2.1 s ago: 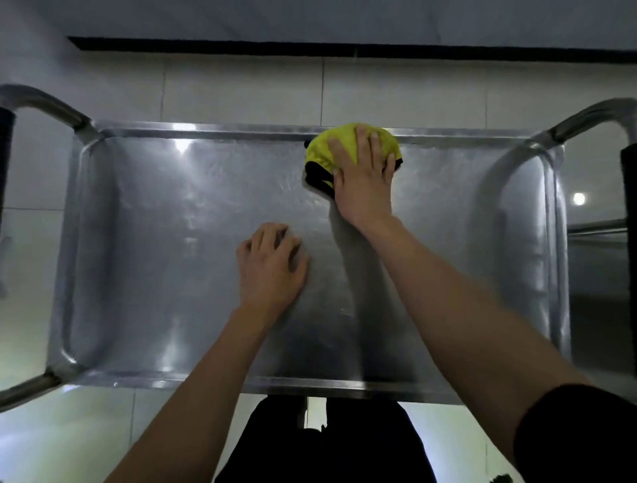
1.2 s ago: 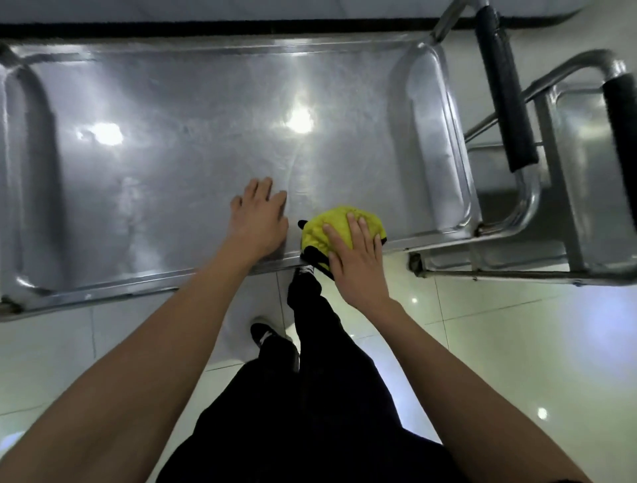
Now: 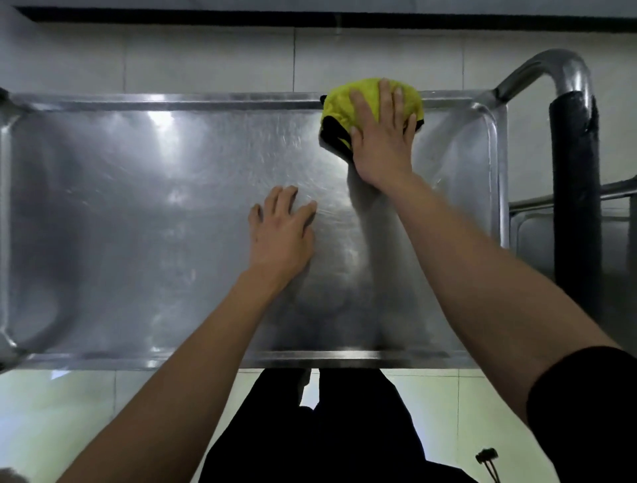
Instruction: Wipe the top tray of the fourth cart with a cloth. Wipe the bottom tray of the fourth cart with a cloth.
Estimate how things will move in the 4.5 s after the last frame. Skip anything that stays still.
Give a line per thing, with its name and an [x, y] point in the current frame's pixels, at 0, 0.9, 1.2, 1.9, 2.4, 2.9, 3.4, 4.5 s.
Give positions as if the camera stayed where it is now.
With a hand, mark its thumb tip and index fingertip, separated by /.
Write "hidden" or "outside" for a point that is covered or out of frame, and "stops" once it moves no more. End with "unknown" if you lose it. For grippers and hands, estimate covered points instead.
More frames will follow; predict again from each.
yellow cloth with black trim: [369, 115] [417, 323] [445, 232] [475, 118] [458, 273] [424, 349] [337, 388] [215, 303]
left hand: [307, 226]/[311, 203] [364, 246]/[369, 221] [375, 224]/[373, 216] [388, 230]/[379, 193] [387, 230]/[383, 192] [326, 340]/[331, 309] [248, 464]/[247, 429] [169, 340]/[167, 320]
right hand: [356, 132]/[357, 97] [406, 336]/[410, 304] [431, 244]/[436, 213] [459, 134]/[466, 100] [441, 285]/[453, 256] [391, 367]/[408, 332] [344, 412]/[334, 381] [215, 312]/[212, 291]

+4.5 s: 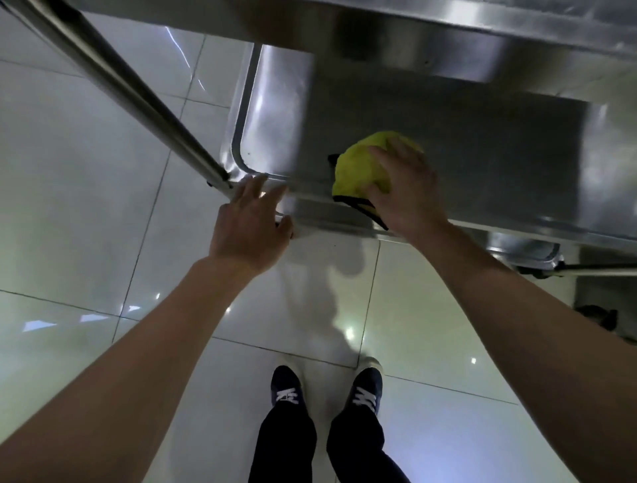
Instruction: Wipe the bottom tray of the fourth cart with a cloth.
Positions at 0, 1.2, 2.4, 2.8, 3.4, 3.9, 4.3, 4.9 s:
yellow cloth with black trim: [370, 171] [318, 151] [449, 166] [504, 176] [342, 122] [246, 99] [334, 104] [508, 131]
left hand: [284, 214]/[285, 181] [259, 213]/[260, 179] [380, 199]/[376, 198] [385, 197]/[384, 194] [282, 176]/[281, 174] [280, 175]/[277, 165] [284, 172]/[283, 169] [405, 167]/[401, 161]
right hand: [367, 185]/[369, 149] [310, 157]/[298, 130] [441, 172]/[437, 145] [491, 177]/[491, 150] [331, 128]/[320, 101] [234, 108]/[215, 86] [321, 112]/[311, 85] [492, 134]/[497, 105]

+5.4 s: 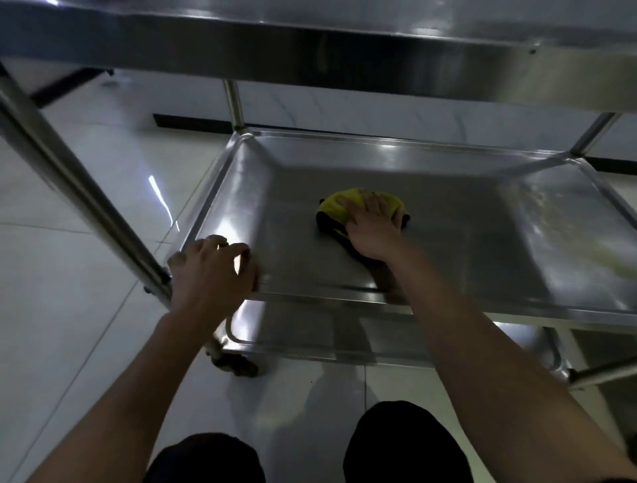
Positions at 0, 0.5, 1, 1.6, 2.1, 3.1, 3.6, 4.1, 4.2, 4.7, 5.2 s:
yellow cloth with black trim: [360, 213] [225, 200] [294, 195] [417, 227] [392, 264] [582, 287] [516, 267] [362, 236] [361, 238] [530, 254] [573, 265]
left hand: [249, 257]/[246, 249] [234, 260]/[235, 254] [246, 260]/[238, 256] [370, 308]/[353, 278] [331, 298]/[318, 268] [449, 286]/[436, 284] [441, 289]/[432, 283] [323, 267]/[321, 263] [321, 268]/[321, 262] [433, 275]/[424, 273] [456, 293]/[453, 286]
right hand: [350, 220]/[339, 196] [216, 206]/[200, 189] [286, 199]/[275, 181] [408, 231]/[398, 209] [382, 269]/[372, 244] [577, 291]/[569, 265] [506, 270]/[496, 244] [354, 241]/[341, 219] [354, 241]/[342, 219] [522, 256]/[517, 234] [564, 267]/[559, 242]

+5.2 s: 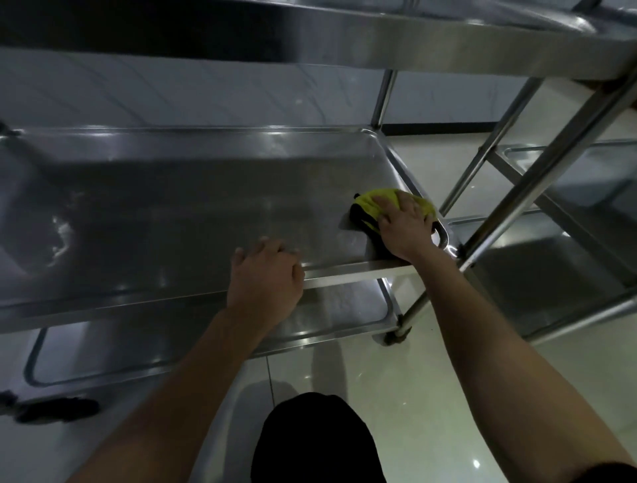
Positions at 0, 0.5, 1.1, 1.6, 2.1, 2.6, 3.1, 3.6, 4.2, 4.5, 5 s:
yellow cloth with black trim: [390, 212] [312, 209] [236, 207] [400, 192] [312, 181] [252, 185] [388, 206] [366, 241] [251, 255] [221, 267] [174, 290]
left hand: [292, 263]/[294, 257] [216, 253]/[213, 249] [205, 256]/[201, 252] [276, 240]/[272, 234] [278, 241]/[275, 233] [262, 244]/[260, 225] [265, 241]/[265, 228] [267, 240]/[268, 230] [183, 260]/[189, 264] [161, 283]/[176, 278] outside/[36, 396]
right hand: [383, 215]/[378, 195] [300, 213]/[293, 193] [227, 213]/[215, 194] [393, 194]/[391, 176] [303, 186]/[294, 168] [244, 189]/[232, 173] [380, 207]/[376, 190] [356, 247]/[351, 226] [236, 269]/[229, 243] [231, 277]/[212, 259] [201, 305]/[166, 287]

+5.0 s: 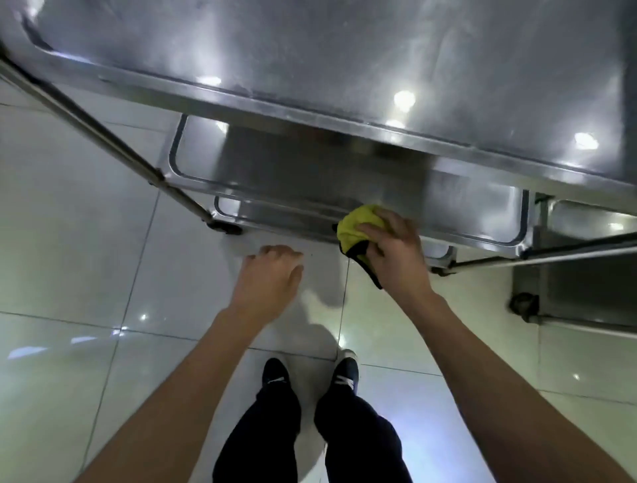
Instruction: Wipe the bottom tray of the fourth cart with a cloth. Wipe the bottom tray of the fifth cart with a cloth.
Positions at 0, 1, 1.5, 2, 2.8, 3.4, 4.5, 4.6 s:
yellow cloth with black trim: [363, 235] outside hidden hidden outside outside outside outside
left hand: [295, 268]/[297, 259] outside unknown
right hand: [376, 249]/[359, 232] outside unknown

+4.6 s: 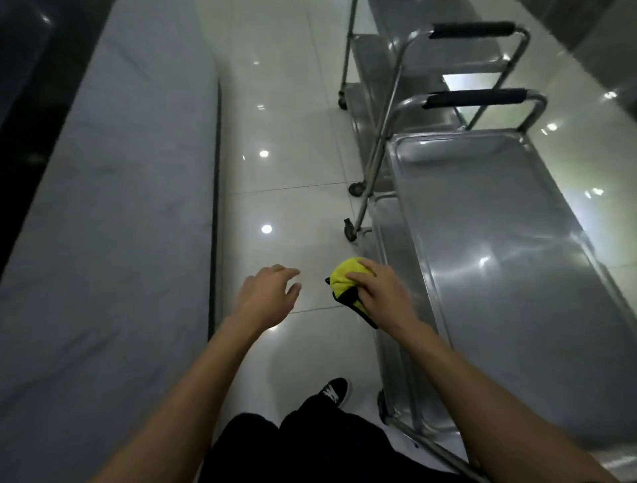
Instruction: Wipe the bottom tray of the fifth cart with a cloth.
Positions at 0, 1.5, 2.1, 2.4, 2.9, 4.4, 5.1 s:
yellow cloth with black trim: [350, 282] [369, 243] [349, 227] [358, 230] [397, 241] [392, 206] [406, 267]
left hand: [299, 281]/[298, 268] [348, 202]/[354, 205] [342, 182]/[349, 188] [351, 191]/[360, 193] [371, 211]/[381, 212] [366, 211]/[374, 208] [382, 249]/[390, 248]
right hand: [364, 292]/[350, 279] [368, 255]/[370, 241] [347, 234]/[354, 226] [357, 237]/[363, 228] [395, 243]/[406, 241] [390, 206]/[394, 198] [402, 268]/[413, 262]

